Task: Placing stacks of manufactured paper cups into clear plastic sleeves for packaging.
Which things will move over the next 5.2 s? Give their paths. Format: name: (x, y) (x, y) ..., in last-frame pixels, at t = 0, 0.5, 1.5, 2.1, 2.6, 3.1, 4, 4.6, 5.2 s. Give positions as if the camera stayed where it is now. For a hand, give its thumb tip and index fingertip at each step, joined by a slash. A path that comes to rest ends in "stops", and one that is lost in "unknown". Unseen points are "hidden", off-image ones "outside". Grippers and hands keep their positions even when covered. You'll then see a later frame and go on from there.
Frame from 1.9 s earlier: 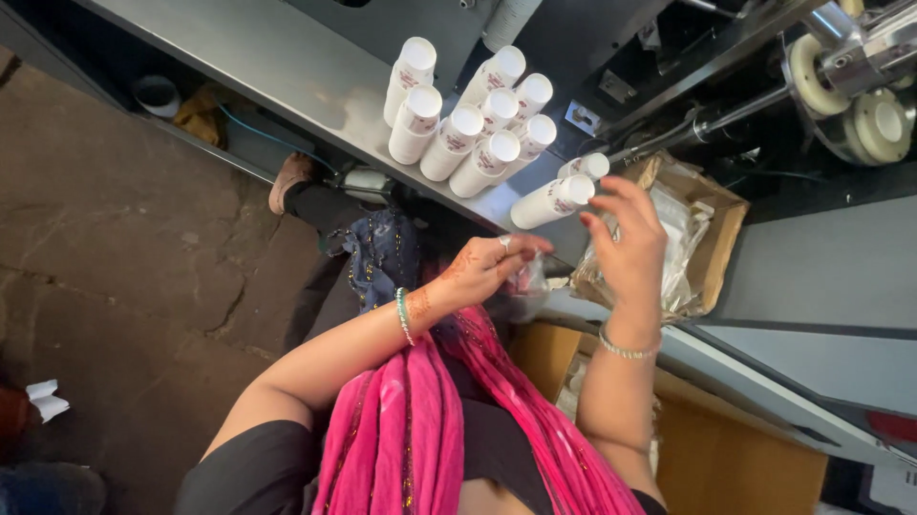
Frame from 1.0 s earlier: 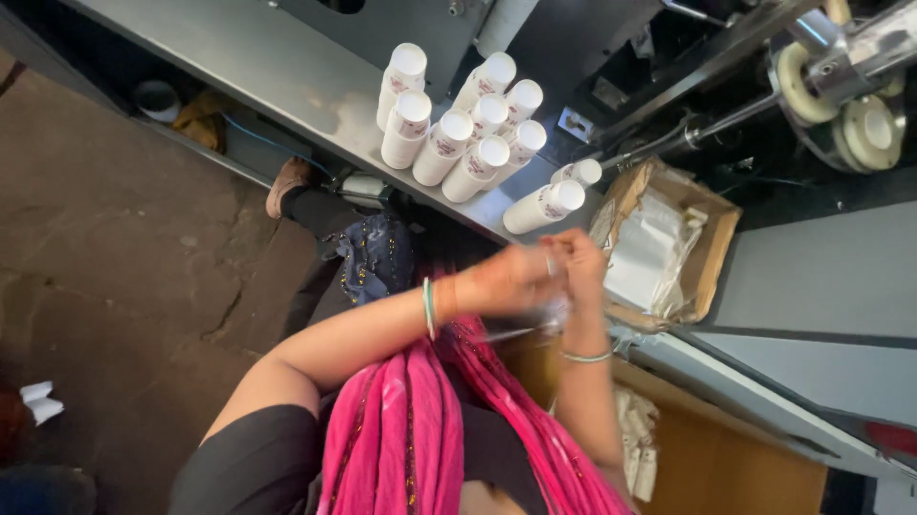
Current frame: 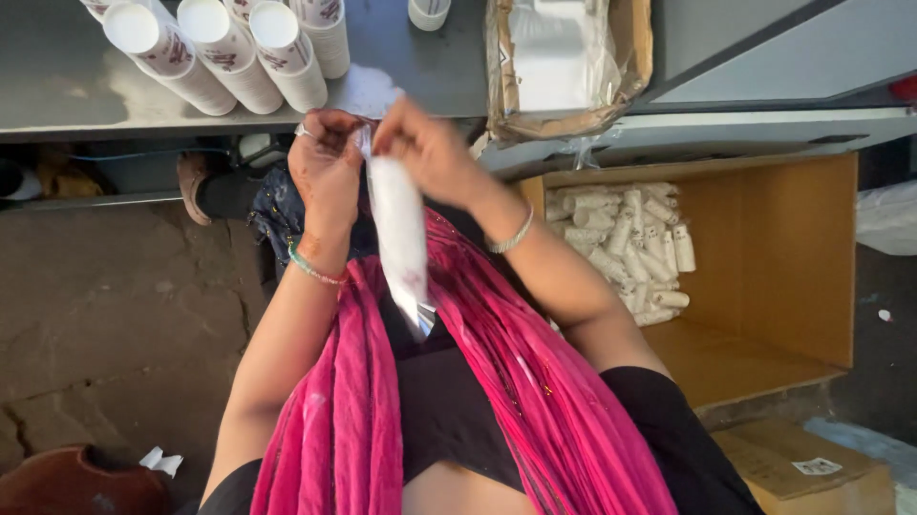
stack of white printed paper cups: (400, 229) (471, 268) hidden hidden hidden hidden hidden hidden hidden
stack of white printed paper cups: (327, 31) (327, 31) (327, 31) (327, 31) (327, 31) (327, 31) (327, 31) (327, 31) (432, 93)
clear plastic sleeve: (401, 240) (435, 272) hidden hidden hidden hidden hidden hidden hidden
clear plastic sleeve: hidden hidden hidden (590, 37) (588, 53) (455, 191) (457, 188) (456, 219) (512, 112)
left hand: (363, 136)/(354, 124) (463, 228)/(447, 216) (432, 199)/(430, 194) (416, 198)/(416, 195) (440, 193)/(442, 192) (426, 134)/(435, 135) (425, 162)/(436, 136) (448, 193)/(436, 189) (405, 110)/(409, 108)
right hand: (382, 143)/(382, 143) (456, 254)/(468, 228) (681, 241)/(679, 232) (566, 74)/(566, 72) (571, 84)/(568, 80) (471, 169)/(466, 167) (435, 166)/(452, 161) (443, 148)/(448, 154) (459, 58)/(455, 47)

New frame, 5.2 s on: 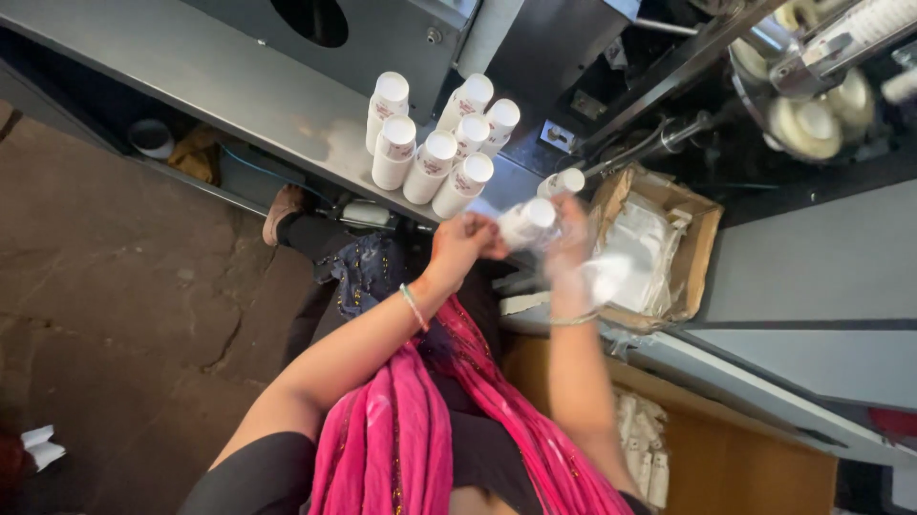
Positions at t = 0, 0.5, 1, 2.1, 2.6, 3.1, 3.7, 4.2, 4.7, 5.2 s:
stack of white printed paper cups: (521, 225) (508, 339) (503, 353) hidden hidden hidden hidden hidden hidden hidden
stack of white printed paper cups: hidden hidden hidden hidden hidden outside (495, 250) (528, 221) (519, 201) (523, 196)
clear plastic sleeve: (573, 262) (500, 330) (489, 337) hidden hidden hidden hidden hidden hidden hidden
left hand: (493, 227)/(496, 227) (506, 233)/(509, 229) (542, 310)/(534, 292) (554, 226)/(552, 224) (554, 224)/(550, 224) (549, 212)/(548, 210) (412, 182)/(431, 176) (491, 257)/(483, 224) (461, 235)/(459, 237) (474, 227)/(472, 240)
right hand: (547, 210)/(548, 202) (516, 260)/(517, 259) (533, 327)/(546, 309) outside unknown

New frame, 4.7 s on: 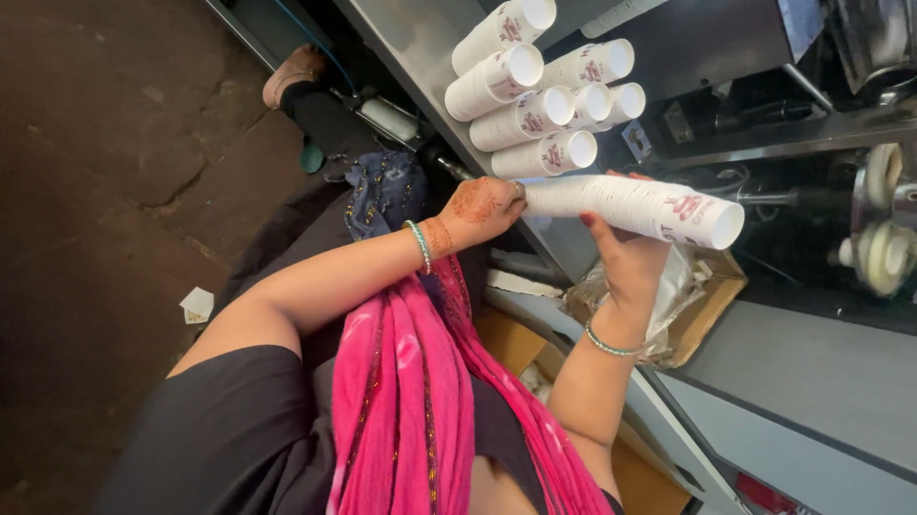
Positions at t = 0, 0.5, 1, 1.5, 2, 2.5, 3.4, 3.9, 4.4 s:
stack of white printed paper cups: (628, 205) (636, 201) (729, 212) (621, 204) (600, 184) (596, 179) (613, 175) stops
stack of white printed paper cups: hidden hidden (590, 175) (621, 141) stops
clear plastic sleeve: hidden hidden hidden hidden hidden hidden (660, 252) (640, 280) (595, 326)
left hand: (524, 203)/(517, 203) (553, 204)/(533, 214) (568, 197)/(550, 208) (538, 213)/(532, 212) (546, 192)/(530, 195) (554, 193)/(535, 207) (537, 214)/(524, 219) (590, 235)/(574, 238) (592, 237)/(586, 240)
right hand: (580, 216)/(628, 179) (577, 211)/(626, 175) (635, 200)/(693, 172) (578, 218)/(604, 200) (555, 198)/(582, 186) (575, 189)/(621, 168) (634, 260)/(651, 250) (666, 279)/(662, 275) (623, 271)/(616, 265)

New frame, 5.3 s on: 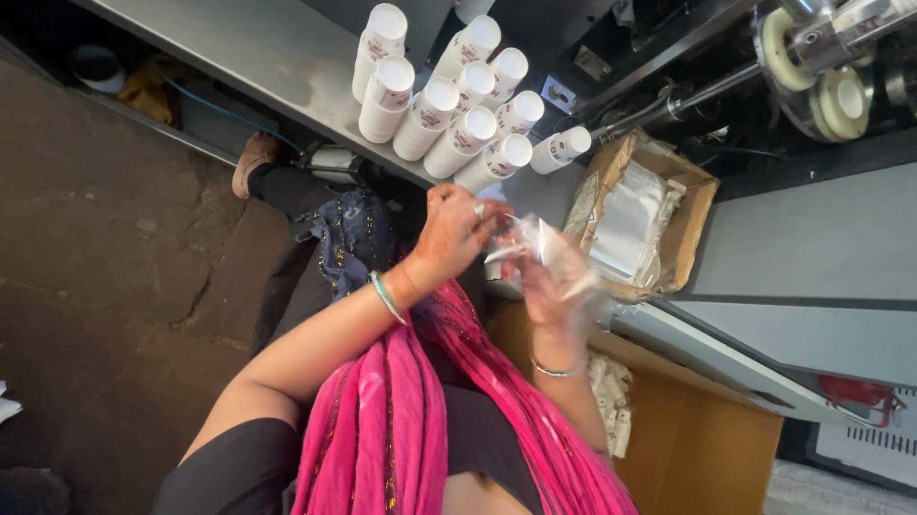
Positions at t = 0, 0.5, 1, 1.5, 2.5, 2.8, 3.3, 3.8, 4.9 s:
stack of white printed paper cups: (494, 163) (494, 163) (494, 163) (501, 175) (494, 274) (493, 299) hidden hidden hidden
clear plastic sleeve: (545, 260) (526, 303) (581, 183) (586, 186) (492, 269) (479, 302) hidden hidden hidden
clear plastic sleeve: hidden hidden hidden hidden hidden hidden hidden (619, 198) (502, 260)
left hand: (499, 219)/(506, 212) (507, 251)/(501, 246) (487, 169)/(491, 172) (487, 188)/(493, 186) (511, 235)/(520, 219) (522, 273)/(514, 258) (507, 235)/(510, 237) (495, 223)/(493, 229) (497, 221)/(492, 226)
right hand: (526, 247)/(523, 236) (510, 219)/(511, 224) (533, 157)/(537, 151) (529, 153)/(526, 151) (558, 195)/(562, 193) (512, 297)/(523, 278) (677, 279)/(677, 267) (615, 219)/(615, 210) (534, 256)/(538, 252)

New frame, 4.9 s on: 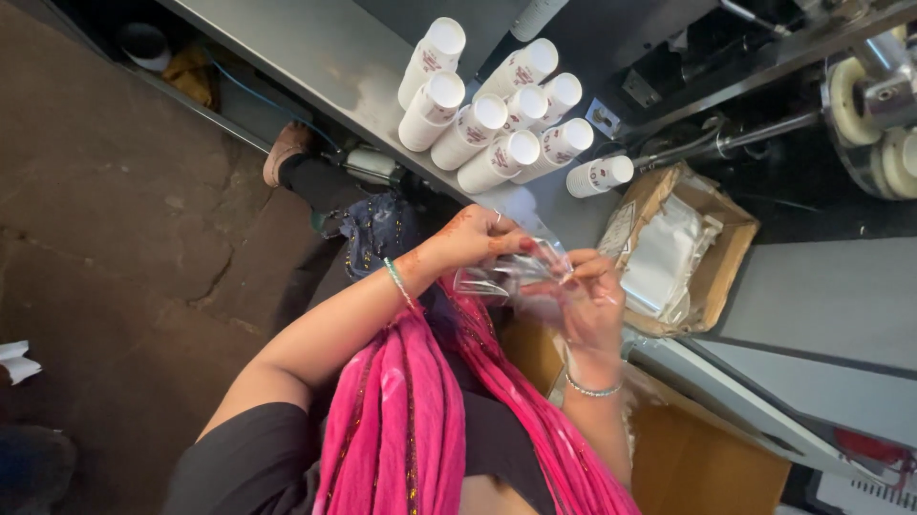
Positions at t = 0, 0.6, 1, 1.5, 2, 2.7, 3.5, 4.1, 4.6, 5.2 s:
stack of white printed paper cups: (556, 149) (525, 185) (524, 181) (524, 181) (524, 181) (495, 274) (615, 390) hidden hidden hidden
clear plastic sleeve: (527, 279) (489, 297) (515, 292) (523, 296) (542, 240) (487, 287) (612, 389) hidden hidden hidden
clear plastic sleeve: hidden hidden hidden hidden hidden hidden hidden (521, 317) (499, 263) (483, 295)
left hand: (525, 239)/(520, 243) (502, 261)/(498, 259) (529, 250)/(549, 237) (530, 252)/(515, 264) (520, 211)/(520, 211) (498, 212)/(500, 205) (536, 274)/(529, 266) (567, 279)/(562, 272) (498, 223)/(500, 218) (487, 248)/(481, 242)
right hand: (562, 280)/(566, 276) (543, 186)/(564, 168) (531, 253)/(535, 237) (543, 255)/(543, 257) (570, 201)/(573, 198) (529, 214)/(530, 213) (631, 376)/(630, 365) (575, 320)/(578, 294) (512, 282)/(508, 280) (554, 120)/(567, 99)

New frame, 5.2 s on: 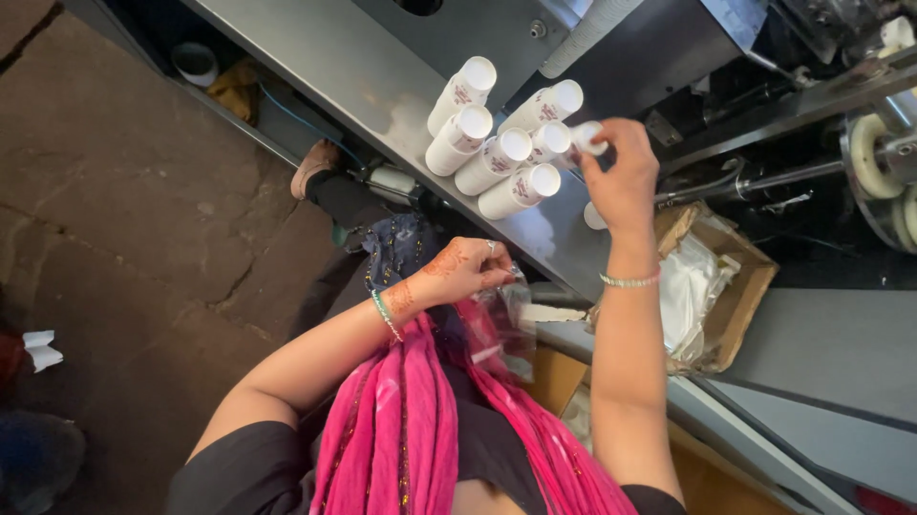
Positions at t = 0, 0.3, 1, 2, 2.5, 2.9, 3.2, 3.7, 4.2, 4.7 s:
stack of white printed paper cups: (577, 143) (541, 213) (545, 207) (550, 227) (512, 299) (527, 347) (531, 364) hidden hidden hidden
clear plastic sleeve: (502, 322) (512, 321) (553, 321) (619, 198) (503, 313) (534, 339) (528, 366) hidden hidden hidden
clear plastic sleeve: hidden hidden hidden hidden hidden hidden hidden hidden (695, 275) (573, 325)
left hand: (508, 276)/(502, 270) (514, 285)/(528, 281) (540, 277)/(541, 280) (518, 219)/(523, 223) (524, 236)/(527, 227) (561, 328)/(561, 295) (568, 346)/(563, 329) (570, 316)/(561, 311) (564, 311)/(557, 306) (579, 287)/(580, 282)
right hand: (581, 157)/(596, 138) (560, 227)/(577, 212) (575, 287)/(567, 291) (565, 206)/(560, 200) (553, 241)/(554, 240) (614, 268)/(620, 270) (565, 366)/(577, 346) (696, 353)/(696, 349) (667, 293)/(676, 293) (606, 325)/(616, 321)

